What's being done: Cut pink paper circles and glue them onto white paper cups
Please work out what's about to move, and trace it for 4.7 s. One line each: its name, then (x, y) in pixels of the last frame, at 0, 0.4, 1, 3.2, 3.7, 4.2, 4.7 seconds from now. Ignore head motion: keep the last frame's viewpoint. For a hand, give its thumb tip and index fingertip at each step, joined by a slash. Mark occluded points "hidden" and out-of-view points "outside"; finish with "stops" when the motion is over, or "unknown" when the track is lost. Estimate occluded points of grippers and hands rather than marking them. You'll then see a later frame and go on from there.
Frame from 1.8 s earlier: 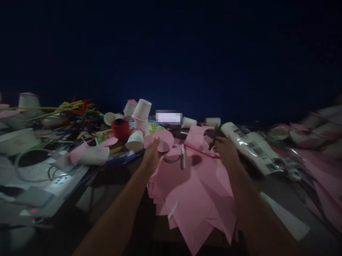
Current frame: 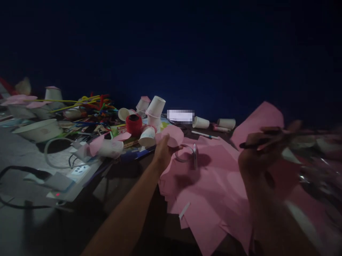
pink paper circle: (173, 135) (175, 137) (180, 139) (171, 134) stops
black-handled scissors: (265, 140) (206, 146) (205, 151) (197, 149) (191, 155) (188, 155) (187, 155)
right hand: (240, 134)/(249, 127) (199, 149)/(202, 139) (213, 148)/(207, 162) (193, 154)/(189, 149) (187, 160)/(184, 154) (185, 165)/(182, 157) (184, 166)/(181, 158)

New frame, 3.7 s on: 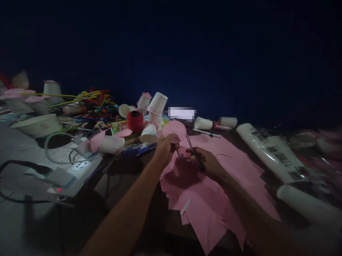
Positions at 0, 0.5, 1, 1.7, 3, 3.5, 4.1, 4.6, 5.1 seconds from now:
pink paper circle: (175, 131) (174, 129) (174, 130) (177, 131) (176, 131) (169, 127) (170, 128) (168, 127) (175, 129)
black-handled scissors: (193, 152) (190, 153) (189, 152) (189, 152) (188, 152) (205, 146) (217, 145) (213, 147) (215, 146)
left hand: (177, 134)/(176, 137) (179, 137)/(175, 135) (179, 136)/(175, 135) (181, 138)/(178, 137) (180, 137)/(176, 137) (171, 133)/(168, 134) (172, 132)/(168, 134) (172, 132)/(167, 134) (177, 135)/(174, 136)
right hand: (190, 157)/(186, 152) (187, 163)/(184, 154) (186, 163)/(183, 155) (185, 162)/(183, 155) (186, 160)/(183, 154) (199, 149)/(200, 142) (216, 147)/(221, 142) (210, 150)/(213, 146) (217, 142)/(215, 141)

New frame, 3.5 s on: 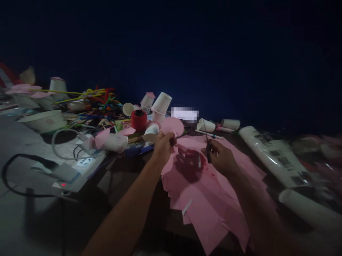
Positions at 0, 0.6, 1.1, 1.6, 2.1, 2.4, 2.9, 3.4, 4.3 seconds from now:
pink paper circle: (173, 127) (174, 128) (172, 127) (179, 129) (198, 142) (197, 141) (193, 142) (198, 139) (193, 141)
black-handled scissors: (208, 147) (220, 147) (216, 149) (219, 147) (225, 147) stops
left hand: (175, 133)/(171, 133) (175, 132)/(172, 134) (175, 132)/(171, 133) (181, 135)/(177, 136) (200, 150)/(198, 147) (202, 148)/(198, 143) (200, 150)/(198, 149) (196, 143)/(192, 146) (193, 147)/(193, 148)
right hand: (202, 150)/(203, 143) (219, 149)/(223, 144) (212, 152)/(215, 148) (220, 144)/(218, 142) (205, 147)/(204, 150) (202, 146)/(201, 149) (198, 148)/(200, 153) (205, 145)/(211, 154) (201, 149)/(200, 147)

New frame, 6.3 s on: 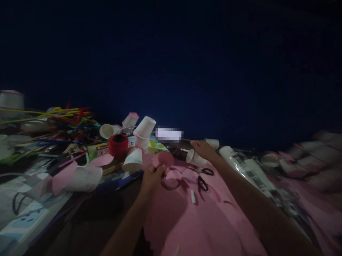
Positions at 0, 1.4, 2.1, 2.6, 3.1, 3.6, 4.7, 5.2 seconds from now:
pink paper circle: (163, 161) (169, 163) (181, 166) (176, 198) (176, 210) (168, 222) (171, 229) (177, 218)
glue stick: hidden (194, 170) (196, 176) (189, 201) (184, 210) (173, 217) hidden (195, 191)
left hand: (165, 165)/(164, 174) (170, 169)/(170, 176) (176, 170)/(174, 178) (176, 175)/(176, 175) (169, 203)/(172, 196) (169, 207)/(172, 199) (169, 208)/(173, 200) (173, 208)/(173, 201)
right hand: (191, 144)/(192, 146) (194, 172)/(196, 166) (196, 174)/(192, 172) (189, 197)/(185, 200) (185, 208)/(181, 206) (183, 224)/(175, 228) (183, 237)/(179, 243) (197, 190)/(195, 184)

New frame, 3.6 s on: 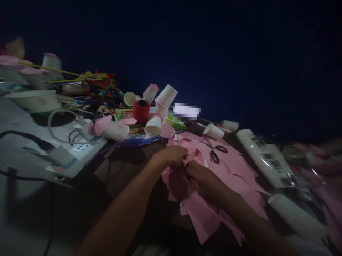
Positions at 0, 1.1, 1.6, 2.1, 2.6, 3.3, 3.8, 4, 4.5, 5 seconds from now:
pink paper circle: (180, 176) (181, 180) (188, 173) (191, 163) (191, 170) (192, 157) (204, 142) (206, 142) (207, 144) (210, 148)
glue stick: (186, 169) hidden (208, 151) (205, 146) (198, 148) (192, 140) (187, 133) stops
left hand: (181, 165)/(184, 161) (182, 166)/(185, 161) (186, 165)/(185, 161) (192, 153)/(188, 153) (196, 161)/(191, 159) (197, 145)/(193, 144) (198, 145)/(191, 148) (202, 145)/(197, 148) (204, 149)/(201, 148) (205, 151)/(203, 154)
right hand: (193, 177)/(186, 179) (193, 184)/(189, 188) (211, 152)/(209, 149) (205, 149)/(205, 146) (197, 151)/(196, 150) (200, 158)/(205, 165) (210, 149)/(209, 156) (209, 148)/(207, 154) (208, 149)/(206, 149) (208, 155)/(202, 148)

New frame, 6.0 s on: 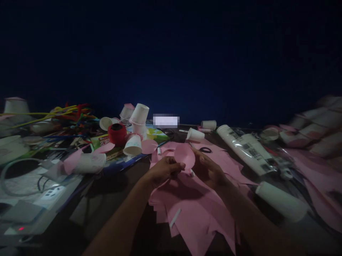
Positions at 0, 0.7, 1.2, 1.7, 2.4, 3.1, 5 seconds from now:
pink paper circle: (184, 156) (192, 155) (205, 147) (206, 146) (176, 164) (172, 192) (172, 192)
glue stick: (159, 152) (159, 152) (165, 152) (170, 152) (165, 148) (169, 148) (213, 142)
left hand: (186, 165)/(177, 170) (185, 162)/(183, 170) (167, 148)/(167, 148) (175, 152)/(173, 151) (164, 142)/(163, 148) (167, 144)/(168, 148) (194, 128)/(192, 129)
right hand: (199, 156)/(185, 149) (201, 156)/(190, 151) (215, 145)/(206, 137) (214, 146)/(209, 142) (187, 169)/(180, 166) (225, 209)/(195, 215) (206, 143)/(206, 141)

